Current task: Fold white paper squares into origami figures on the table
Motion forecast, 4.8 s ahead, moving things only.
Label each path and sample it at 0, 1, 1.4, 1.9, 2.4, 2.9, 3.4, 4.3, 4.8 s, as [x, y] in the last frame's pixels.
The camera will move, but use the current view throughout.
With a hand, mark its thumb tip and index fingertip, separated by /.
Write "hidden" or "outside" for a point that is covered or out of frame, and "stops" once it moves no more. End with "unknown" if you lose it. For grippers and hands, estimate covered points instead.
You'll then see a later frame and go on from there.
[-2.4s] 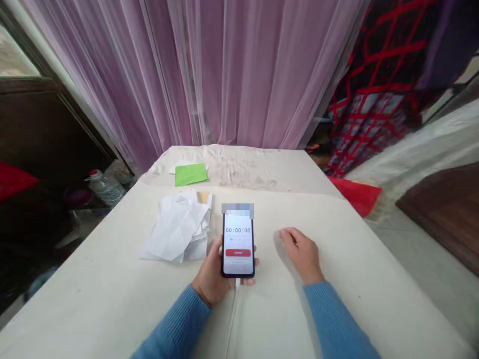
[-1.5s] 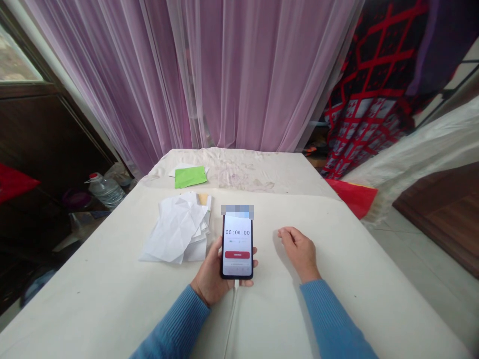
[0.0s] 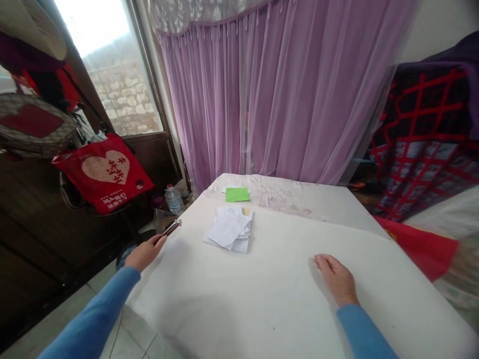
smartphone with white cable: [168, 232] [166, 252] stops
left hand: [167, 235]/[162, 238] [215, 254]/[209, 230] [229, 241]/[234, 230] [225, 222]/[215, 213] [231, 221]/[231, 214] [232, 221]/[234, 220] [231, 218]/[234, 213] [226, 233]/[221, 221] [230, 246]/[230, 228]
right hand: [317, 257]/[314, 259] [312, 259]/[311, 261] [268, 243]/[264, 241] [248, 227]/[247, 227] [242, 219]/[244, 212] [236, 218]/[235, 214] [241, 219]/[247, 215] [248, 246]/[246, 242] [247, 240]/[247, 232]

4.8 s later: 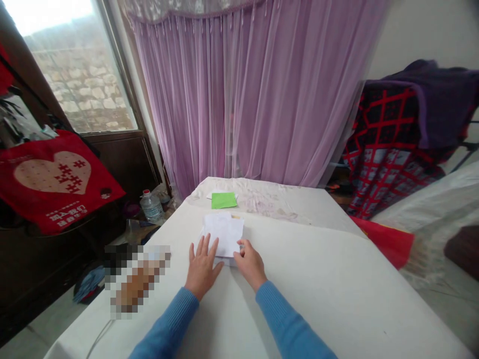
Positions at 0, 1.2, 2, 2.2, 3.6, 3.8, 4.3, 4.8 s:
white paper sheet: [224, 236] [275, 284] [277, 278] [278, 278] [279, 269] [282, 273] [273, 270] [276, 272]
left hand: [219, 262]/[218, 240] [279, 275]/[272, 255] [271, 255]/[261, 239] [276, 267]/[270, 249] [281, 313]/[276, 288] [270, 289]/[271, 287] [264, 266]/[261, 248] [275, 283]/[278, 269]
right hand: [238, 254]/[237, 243] [276, 257]/[273, 245] [296, 304]/[292, 279] [301, 318]/[296, 288] [301, 296]/[290, 291] [303, 295]/[294, 296] [289, 265]/[289, 266] [288, 265]/[289, 255]

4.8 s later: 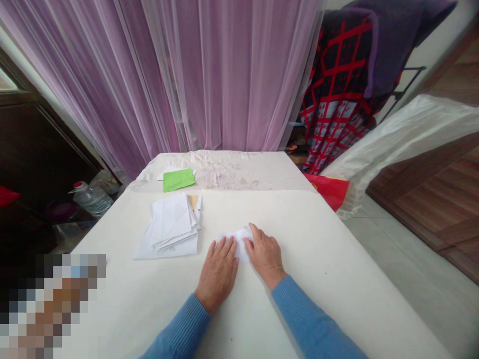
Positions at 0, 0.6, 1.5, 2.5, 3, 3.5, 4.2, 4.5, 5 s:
white paper sheet: [237, 245] [235, 245] [237, 246] [238, 245] [238, 235] stops
left hand: [235, 258]/[239, 243] [234, 257]/[234, 239] [221, 259]/[227, 240] [233, 261]/[236, 256] [240, 260]/[241, 247] [233, 263]/[231, 251] [224, 258]/[225, 252] [220, 256]/[221, 252] [243, 246]/[244, 233]
right hand: [248, 237]/[249, 226] [240, 249]/[236, 233] [252, 246]/[251, 228] [247, 235]/[243, 225] [246, 256]/[241, 242] [248, 255]/[244, 243] [239, 260]/[236, 252] [250, 252]/[247, 256] [251, 252]/[248, 255]

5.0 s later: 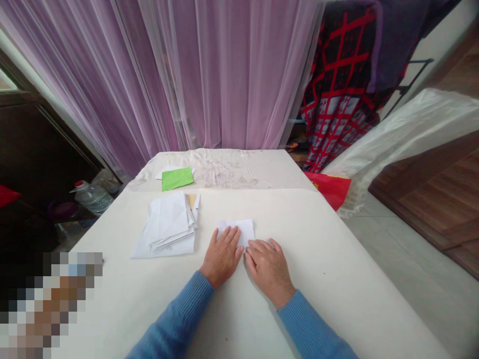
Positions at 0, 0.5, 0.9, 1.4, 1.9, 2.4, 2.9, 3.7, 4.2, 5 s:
white paper sheet: [238, 233] [236, 235] [234, 233] [237, 235] [237, 238] [235, 238] [235, 244] stops
left hand: [241, 246]/[241, 232] [230, 237]/[227, 222] [225, 237]/[226, 223] [223, 239]/[223, 226] [223, 243]/[223, 228] [225, 251]/[233, 244] [224, 258]/[231, 253] [224, 253]/[230, 244] [227, 251]/[233, 246] [229, 249]/[225, 233]
right hand: [248, 252]/[245, 255] [249, 251]/[244, 250] [230, 247]/[228, 231] [245, 227]/[243, 221] [251, 231]/[252, 234] [253, 242]/[249, 237] [247, 251]/[244, 250] [243, 241]/[248, 247] [238, 246]/[244, 229] [238, 247]/[242, 229]

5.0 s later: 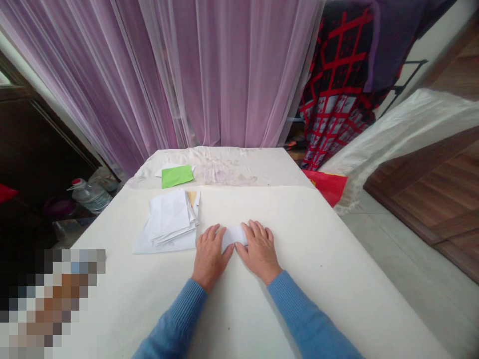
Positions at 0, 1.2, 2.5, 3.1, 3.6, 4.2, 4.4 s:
left hand: [230, 244]/[226, 229] [236, 254]/[237, 239] [234, 252]/[229, 235] [236, 243]/[231, 227] [229, 242]/[223, 230] [228, 245]/[224, 229] [228, 245]/[226, 228]
right hand: [239, 242]/[242, 225] [244, 238]/[237, 228] [250, 258]/[245, 239] [248, 257]/[245, 240] [252, 254]/[249, 236] [251, 253]/[249, 238] unknown

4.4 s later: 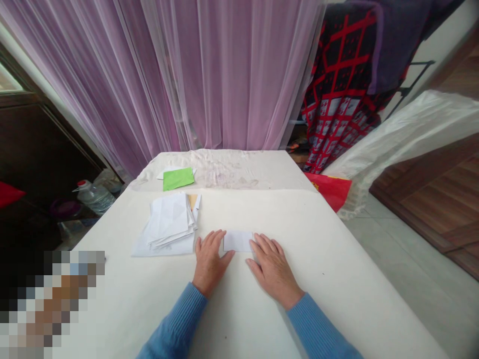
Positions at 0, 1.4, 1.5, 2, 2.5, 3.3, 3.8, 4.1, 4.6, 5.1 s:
white paper sheet: [237, 240] [238, 241] [238, 241] [241, 241] [241, 246] [246, 240] [248, 243] [245, 245] stops
left hand: [227, 250]/[225, 232] [225, 245]/[225, 232] [226, 245]/[224, 232] [225, 247]/[227, 244] [222, 244]/[228, 247] [247, 258]/[250, 242] [250, 264]/[251, 249] stops

